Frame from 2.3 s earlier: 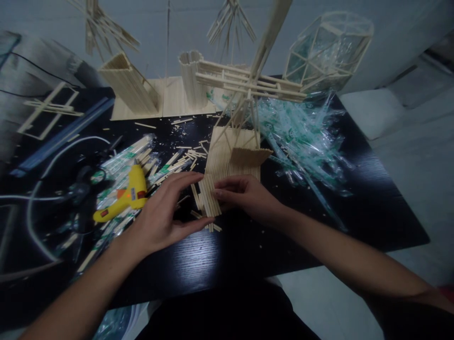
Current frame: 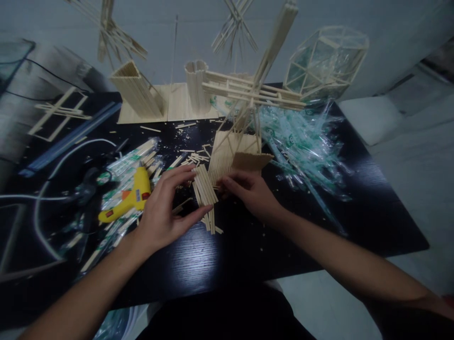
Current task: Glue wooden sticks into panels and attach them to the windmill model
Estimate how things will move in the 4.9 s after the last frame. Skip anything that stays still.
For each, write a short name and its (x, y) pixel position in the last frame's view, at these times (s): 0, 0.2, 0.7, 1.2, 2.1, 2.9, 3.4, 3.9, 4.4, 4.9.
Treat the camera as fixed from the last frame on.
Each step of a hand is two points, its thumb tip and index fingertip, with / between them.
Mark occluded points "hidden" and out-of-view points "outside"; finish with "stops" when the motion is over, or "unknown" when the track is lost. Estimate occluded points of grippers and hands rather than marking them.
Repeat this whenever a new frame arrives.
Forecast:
small wooden stick panel: (205, 186) (208, 188) (204, 199) (205, 194) (201, 187) (201, 187) (185, 176) (188, 177) (199, 186) (191, 178)
left hand: (207, 206)/(198, 174) (209, 208)/(202, 177) (210, 209)/(207, 179) (188, 188)/(189, 188) (185, 179)/(181, 188) (180, 180)/(184, 192) (166, 172)/(167, 182) (170, 173)/(171, 184) (183, 178)/(182, 191) (172, 173)/(173, 184)
right hand: (220, 181)/(218, 186) (213, 195)/(214, 198) (223, 178)/(226, 185) (214, 199)/(213, 201) (214, 201)/(219, 206) (214, 202)/(218, 207) (218, 188)/(219, 194) (225, 183)/(231, 200) (213, 202)/(218, 206) (224, 180)/(230, 194)

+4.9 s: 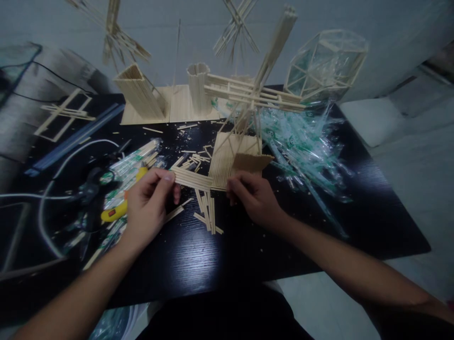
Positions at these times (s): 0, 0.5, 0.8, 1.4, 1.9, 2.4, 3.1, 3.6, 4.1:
small wooden stick panel: (192, 178) (205, 186) (206, 186) (204, 186) (211, 209) (216, 188) stops
left hand: (174, 173)/(174, 184) (192, 181)/(189, 194) (195, 183)/(190, 194) (188, 182)/(187, 193) (198, 200)/(197, 207) (132, 179)/(124, 175) (161, 177)/(153, 173) (157, 182)/(151, 180) (154, 180)/(151, 177)
right hand: (225, 180)/(230, 195) (215, 200)/(216, 184) (216, 199)/(216, 184) (222, 185)/(222, 185) (210, 215)/(213, 207) (219, 191)/(225, 190) stops

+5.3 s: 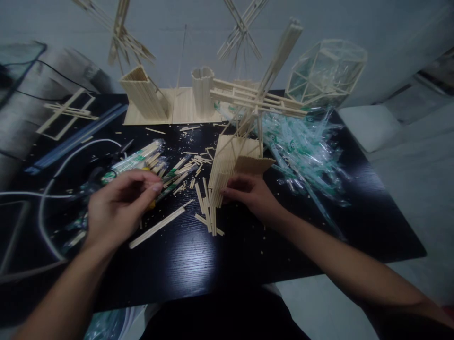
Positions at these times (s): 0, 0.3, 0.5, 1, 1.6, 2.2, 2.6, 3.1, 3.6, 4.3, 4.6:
small wooden stick panel: (218, 190) (218, 190) (218, 190) (218, 190) (218, 190) (218, 189) (218, 190) (219, 186) (222, 185) stops
yellow hot glue gun: (151, 203) (151, 203) (151, 203) (151, 203) (151, 203) (151, 203) (142, 193) (110, 169) (159, 174) (169, 189) (168, 190)
left hand: (161, 186)/(157, 180) (161, 186)/(157, 180) (161, 186)/(157, 180) (162, 185)/(158, 179) (159, 183)/(159, 179) (147, 186)/(140, 175) (133, 207)/(133, 187) (127, 183)/(118, 174) (161, 179)/(171, 192) (165, 195)/(167, 208) (167, 195)/(166, 208)
right hand: (220, 193)/(226, 191) (221, 193)/(226, 191) (221, 193)/(227, 191) (220, 193)/(227, 191) (221, 193)/(227, 190) (221, 193)/(227, 190) (221, 195)/(228, 191) (223, 189)/(227, 190) (227, 184)/(226, 188) stops

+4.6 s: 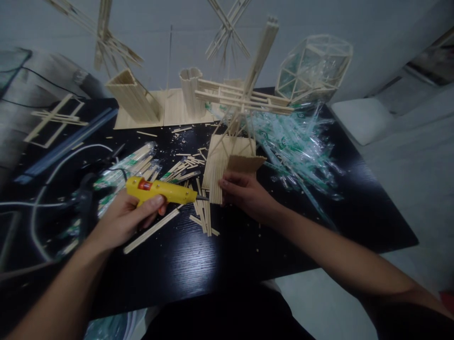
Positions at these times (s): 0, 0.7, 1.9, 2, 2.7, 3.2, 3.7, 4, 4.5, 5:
small wooden stick panel: (216, 186) (214, 191) (209, 205) (209, 206) (216, 186) (217, 183) (217, 184) (217, 184) stops
yellow hot glue gun: (160, 193) (159, 189) (148, 179) (146, 177) (128, 174) (132, 173) (127, 179) stops
short wooden stick: hidden hidden (203, 217) (203, 217) (203, 217) (203, 217) (203, 217) (203, 217) (201, 212) (189, 197)
left hand: (159, 198)/(160, 211) (162, 194)/(158, 210) (156, 184)/(159, 195) (157, 183)/(160, 191) (133, 190)/(122, 177) (138, 183)/(122, 171) (198, 212)/(191, 185) (198, 211)/(190, 190) (209, 227)/(201, 197) (196, 212)/(186, 183)
right hand: (219, 182)/(219, 188) (216, 186)/(218, 192) (211, 202)/(215, 204) (211, 204)/(215, 205) (217, 183)/(219, 188) (219, 180)/(220, 185) (219, 180)/(220, 185) (219, 181)/(220, 186) stops

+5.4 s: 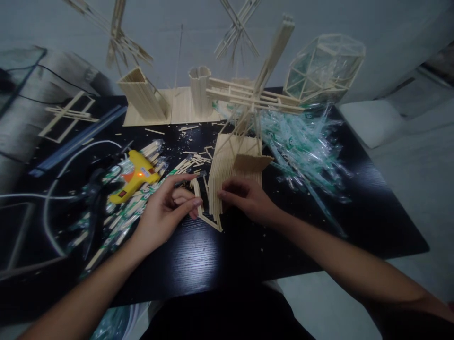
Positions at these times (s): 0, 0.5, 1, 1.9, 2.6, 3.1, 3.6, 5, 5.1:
left hand: (201, 199)/(195, 179) (206, 203)/(200, 182) (208, 204)/(202, 183) (210, 205)/(202, 184) (206, 225)/(204, 179) (208, 223)/(208, 192) (207, 225)/(210, 202) stops
right hand: (216, 195)/(222, 196) (214, 199)/(219, 199) (214, 200)/(219, 201) (214, 202)/(219, 201) (216, 197)/(219, 198) (213, 208)/(216, 201) (213, 206)/(215, 202) (211, 206)/(217, 206) (211, 206)/(216, 206)

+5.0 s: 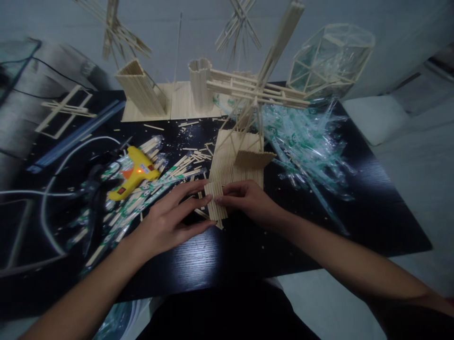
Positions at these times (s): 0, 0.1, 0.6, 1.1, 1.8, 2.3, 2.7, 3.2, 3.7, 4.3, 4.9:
small wooden stick panel: (216, 201) (216, 201) (216, 200) (217, 200) (217, 197) (219, 194) (219, 194) (219, 193) (220, 192) (218, 193) (215, 200)
left hand: (208, 222)/(212, 200) (208, 221)/(212, 200) (208, 221)/(211, 200) (208, 220)/(212, 197) (206, 218)/(200, 188) (166, 179)/(158, 180) (148, 165)/(141, 167) (124, 152)/(124, 164) (89, 145)/(91, 169) (190, 193)/(185, 194) (203, 202)/(204, 194)
right hand: (212, 203)/(217, 203) (212, 203)/(217, 203) (212, 203)/(217, 202) (214, 199)/(216, 200) (215, 199)/(218, 198) (216, 196)/(220, 195) (215, 198)/(220, 196) (215, 196)/(220, 194) (215, 195)/(222, 193) (215, 195)/(220, 195) (213, 204)/(216, 203)

